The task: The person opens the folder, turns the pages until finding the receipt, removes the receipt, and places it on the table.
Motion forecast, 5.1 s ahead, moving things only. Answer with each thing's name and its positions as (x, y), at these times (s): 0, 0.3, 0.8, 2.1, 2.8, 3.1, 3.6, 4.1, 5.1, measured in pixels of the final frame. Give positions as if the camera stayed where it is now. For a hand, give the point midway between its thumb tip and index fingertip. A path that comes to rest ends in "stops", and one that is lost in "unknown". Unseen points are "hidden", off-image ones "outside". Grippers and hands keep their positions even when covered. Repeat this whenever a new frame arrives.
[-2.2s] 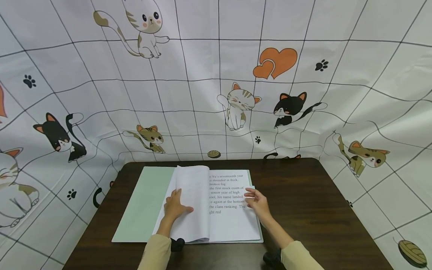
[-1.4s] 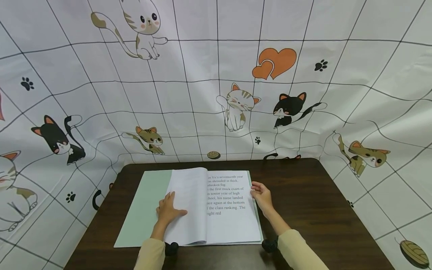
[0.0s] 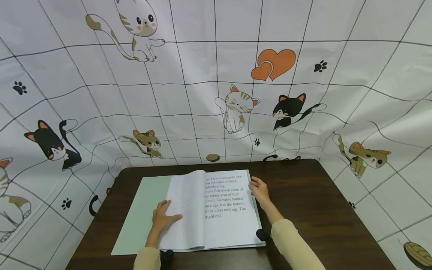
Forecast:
right hand: (248, 180) (248, 180) (247, 179) (239, 177) (237, 182) (237, 185) (238, 188) (237, 192) (237, 198)

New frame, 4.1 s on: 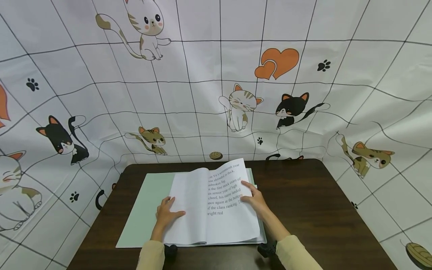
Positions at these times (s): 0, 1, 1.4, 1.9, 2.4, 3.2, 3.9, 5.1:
white page with dark serif text: (229, 202) (230, 202) (229, 201) (228, 200) (226, 199) (223, 199) (221, 197) (219, 196)
left hand: (177, 204) (177, 204) (177, 204) (176, 204) (177, 203) (176, 204) (178, 205) (218, 178)
right hand: (239, 189) (240, 196) (238, 197) (237, 199) (234, 201) (227, 202) (224, 203) (219, 209)

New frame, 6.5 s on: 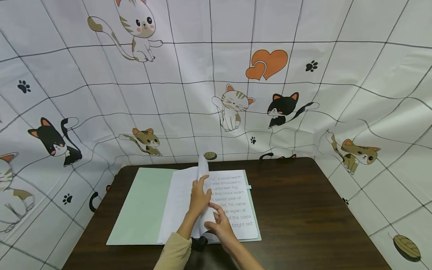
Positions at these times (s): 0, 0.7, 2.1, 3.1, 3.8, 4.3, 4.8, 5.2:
white page with dark serif text: (205, 197) (203, 197) (198, 203) (191, 204) (186, 204) (184, 205) stops
left hand: (207, 182) (198, 186) (192, 204) (179, 204) (173, 203) (170, 204) stops
right hand: (205, 212) (200, 213) (209, 215) (232, 201) (247, 187) (247, 177) stops

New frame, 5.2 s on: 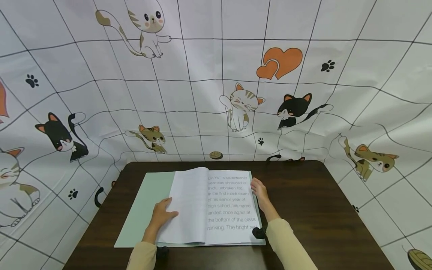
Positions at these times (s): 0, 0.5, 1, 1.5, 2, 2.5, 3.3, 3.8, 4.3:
right hand: (250, 179) (249, 177) (246, 179) (245, 180) (246, 179) (243, 179) (238, 182) (236, 183) (233, 189)

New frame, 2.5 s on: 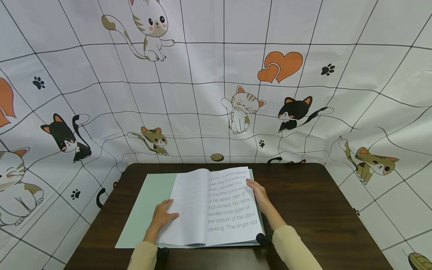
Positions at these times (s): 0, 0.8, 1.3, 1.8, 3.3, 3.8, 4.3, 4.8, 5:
white page with light sans-serif text: (232, 205) (230, 204) (228, 202) (228, 201) (220, 198) (218, 197) (216, 197) stops
left hand: (173, 206) (173, 207) (173, 206) (173, 206) (186, 185) (205, 177) (217, 177) stops
right hand: (244, 180) (239, 184) (237, 185) (234, 190) (218, 200) (218, 200) (216, 201) (213, 201) (212, 202)

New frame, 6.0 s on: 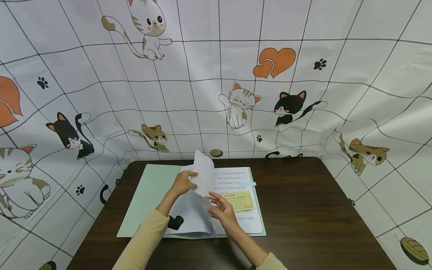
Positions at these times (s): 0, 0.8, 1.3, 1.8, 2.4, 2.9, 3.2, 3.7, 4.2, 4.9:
white page with light sans-serif text: (201, 190) (192, 196) (191, 197) (191, 199) (190, 202) stops
yellow paper receipt: (235, 202) (235, 202) (235, 202) (235, 202) (235, 202) (229, 192) (229, 193) (228, 193) (228, 192) (229, 189)
left hand: (194, 180) (181, 191) (179, 195) (181, 196) (180, 202) stops
right hand: (206, 199) (233, 188) (252, 183) (251, 187) (247, 191) (244, 193) (244, 194) (244, 195) stops

